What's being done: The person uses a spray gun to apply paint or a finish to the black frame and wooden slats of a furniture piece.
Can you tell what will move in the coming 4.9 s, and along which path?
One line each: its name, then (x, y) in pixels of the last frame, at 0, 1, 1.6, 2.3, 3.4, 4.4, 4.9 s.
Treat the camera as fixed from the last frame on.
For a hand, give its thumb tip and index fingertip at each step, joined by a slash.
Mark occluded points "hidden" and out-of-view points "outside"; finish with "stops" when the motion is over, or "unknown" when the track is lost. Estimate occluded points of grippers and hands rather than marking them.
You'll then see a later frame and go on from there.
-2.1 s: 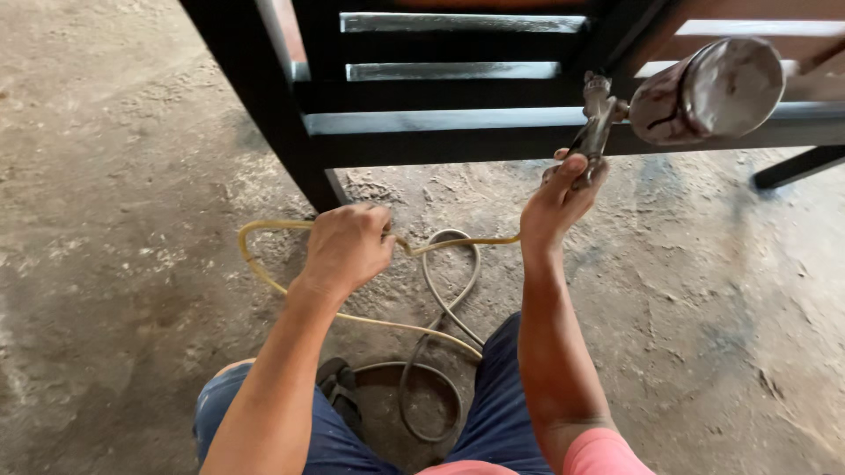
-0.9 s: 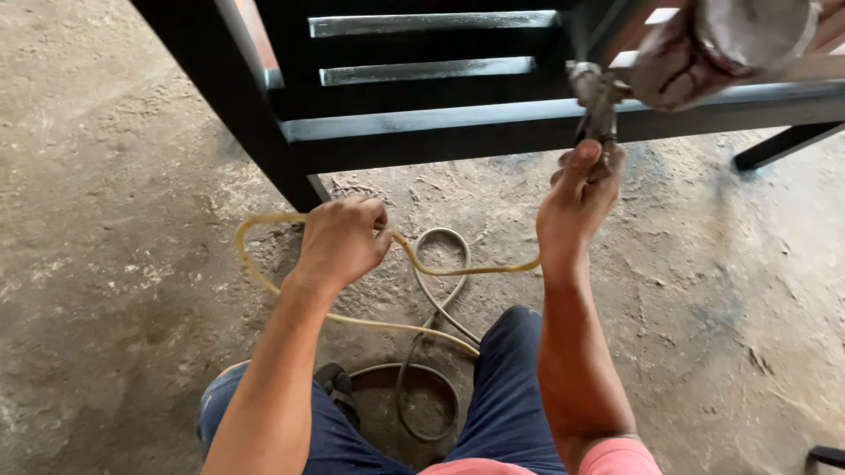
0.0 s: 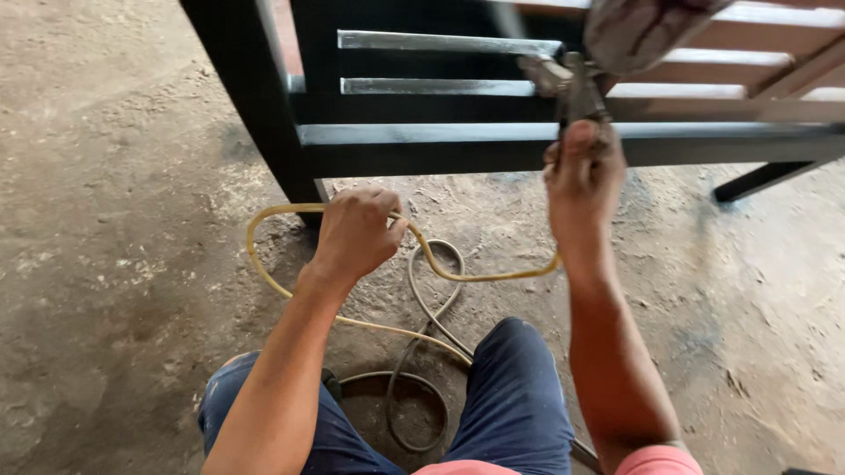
metal spray gun with paint cup: (588, 69) (496, 19) (634, 16) (577, 18) (650, 74) (618, 48) (560, 36)
yellow air hose: (409, 226) (422, 216) (434, 221) (422, 213) (398, 215) stops
left hand: (404, 220)/(393, 213) (416, 216)/(406, 207) (432, 221)/(420, 210) (415, 208)/(405, 200) (394, 211)/(382, 204) (396, 213)/(385, 211) (397, 210)/(388, 208)
right hand: (584, 123)/(564, 135) outside/(499, 46) outside/(633, 48) (584, 65)/(557, 103) (606, 121)/(586, 135) (589, 119)/(577, 122) (546, 109)/(540, 103)

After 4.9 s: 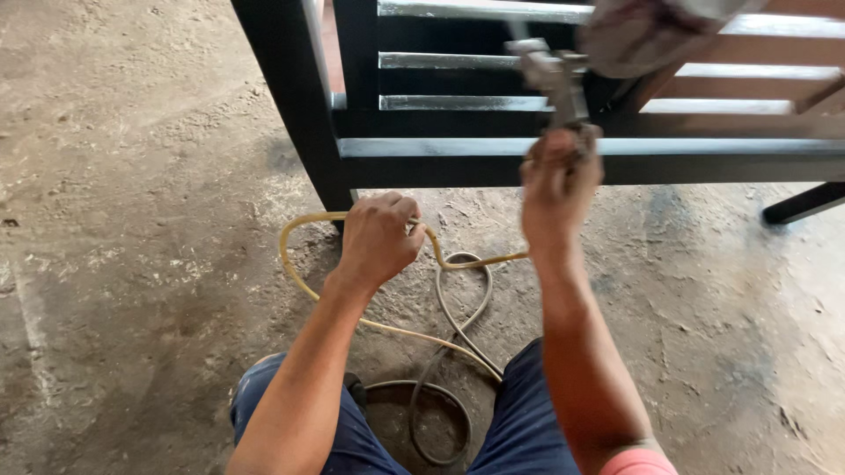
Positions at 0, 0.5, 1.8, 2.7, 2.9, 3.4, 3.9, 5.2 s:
metal spray gun with paint cup: (578, 63) (577, 56) (514, 2) (837, 84) outside (578, 98) (538, 174) (641, 131)
yellow air hose: (428, 231) (431, 234) (443, 234) (441, 240) (437, 234) (434, 241) (450, 267) (811, 393)
left hand: (422, 229)/(413, 226) (427, 230)/(418, 222) (436, 231)/(427, 224) (432, 238)/(424, 231) (429, 234)/(420, 228) (427, 238)/(419, 234) (439, 259)/(429, 265) (684, 305)/(666, 187)
right hand: (566, 132)/(560, 125) (556, 124)/(546, 135) outside/(527, 45) (813, 145)/(734, 162) outside/(772, 116) (584, 191)/(553, 153) (541, 251)/(519, 224) (677, 235)/(674, 167)

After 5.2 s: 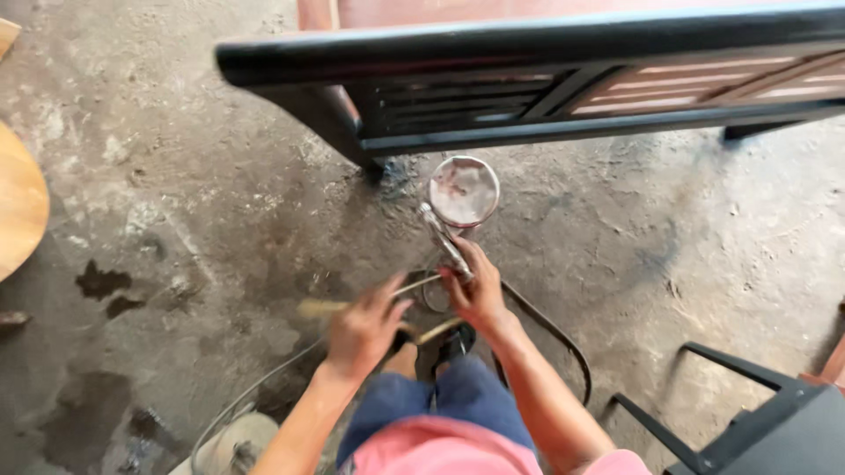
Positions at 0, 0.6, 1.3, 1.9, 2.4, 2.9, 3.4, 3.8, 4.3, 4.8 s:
metal spray gun with paint cup: (446, 219) (442, 271) (587, 167) (499, 210) (567, 213) (509, 232) (425, 200) (463, 214) (464, 218) (454, 224)
yellow air hose: (412, 330) (385, 290) (377, 299) (369, 295) (407, 296) (439, 339) (442, 317) (412, 342) (412, 339) (412, 333)
left hand: (404, 306)/(399, 279) (448, 331)/(472, 319) (367, 303)/(366, 288) (361, 297)/(357, 284) (399, 298)/(398, 285) (478, 299)/(463, 243) (436, 230)/(430, 227) (456, 255)/(456, 228) (459, 253)/(451, 215) (448, 253)/(454, 223)
right hand: (446, 267)/(453, 239) (457, 321)/(458, 292) (570, 197)/(552, 203) (483, 257)/(489, 240) (534, 269)/(544, 243) (488, 276)/(499, 253) (455, 279)/(489, 223) (446, 231)/(513, 156) (449, 226)/(518, 165) (452, 241)/(515, 161)

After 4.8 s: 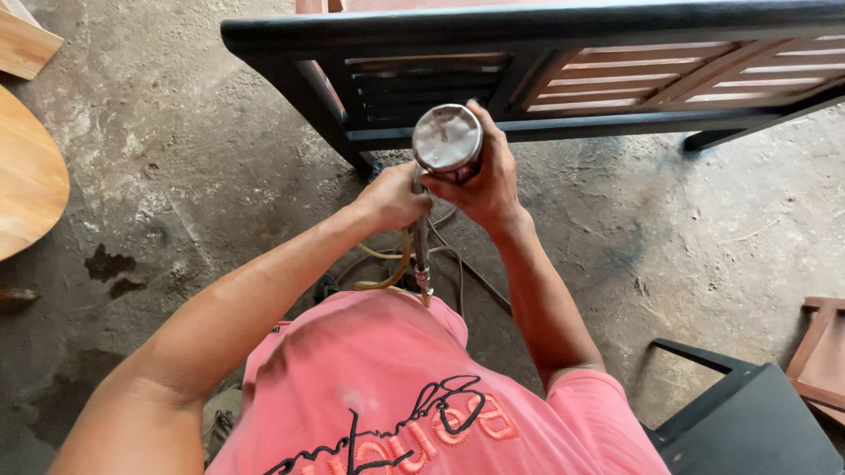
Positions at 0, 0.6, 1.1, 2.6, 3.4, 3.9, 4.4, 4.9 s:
metal spray gun with paint cup: (430, 172) (439, 184) (618, 201) (489, 221) (581, 140) (490, 133) (600, 137) (596, 120)
yellow air hose: (396, 274) (405, 281) (362, 266) (465, 293) (434, 219) (423, 220) (430, 216) (439, 212)
left hand: (428, 202)/(434, 178) (440, 210)/(419, 162) (348, 285)/(351, 262) (479, 268)/(506, 257) (427, 215)/(422, 207) (417, 217)/(411, 209) (425, 215)/(418, 209) (434, 212)/(425, 206)
right hand: (426, 183)/(476, 107) (398, 274)/(421, 213) (583, 232)/(562, 222) (475, 266)/(485, 242) (565, 174)/(548, 179) (487, 174)/(484, 172) (582, 164)/(563, 172) (585, 147)/(566, 158)

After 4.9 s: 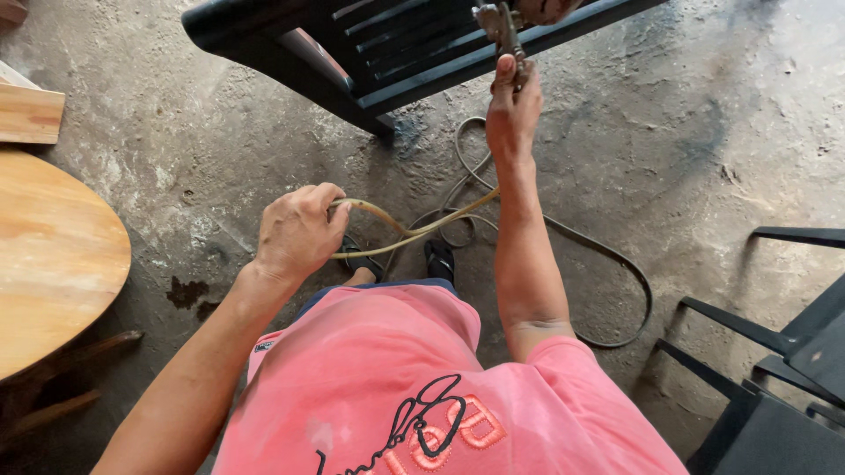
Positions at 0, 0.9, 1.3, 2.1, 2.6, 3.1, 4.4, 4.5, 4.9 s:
metal spray gun with paint cup: (512, 20) (417, 66) (523, 50) (415, 74) (528, 28) (504, 44) (517, 44) (537, 31) (519, 46)
left hand: (346, 204)/(339, 201) (355, 204)/(348, 198) (352, 199)/(346, 194) (348, 195)/(341, 193) (345, 206)/(341, 202) (326, 205)/(325, 200) (335, 214)/(333, 208) stops
right hand: (508, 60)/(503, 79) (423, 107)/(435, 112) (518, 78)/(514, 88) (427, 119)/(434, 122) (514, 77)/(509, 69) (495, 113)/(486, 105) (500, 86)/(504, 103) (521, 71)/(521, 91) (506, 79)/(510, 97)

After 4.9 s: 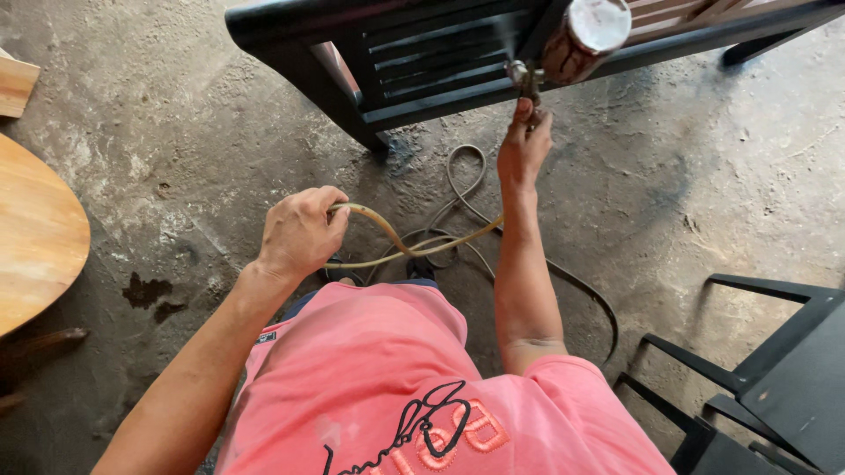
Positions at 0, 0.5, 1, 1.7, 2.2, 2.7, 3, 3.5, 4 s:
metal spray gun with paint cup: (541, 75) (455, 96) (477, 94) (422, 121) (513, 95) (361, 141) (510, 142) (709, 211) outside
yellow air hose: (357, 208) (353, 215) (351, 218) (346, 225) (329, 229) (330, 241) (365, 253) (506, 262) (623, 214)
left hand: (345, 208)/(342, 202) (342, 214)/(339, 206) (341, 218)/(336, 210) (334, 224)/(331, 217) (316, 229)/(316, 220) (315, 239)/(313, 227) (353, 250)/(354, 236) (503, 256)/(496, 248) (614, 210)/(595, 205)
right hand: (525, 103)/(522, 120) (448, 130)/(456, 146) (466, 131)/(472, 142) (422, 152)/(437, 154) (490, 155)/(491, 159) (382, 209)/(391, 195) (490, 214)/(501, 206) (664, 268)/(666, 253) outside/(827, 181)

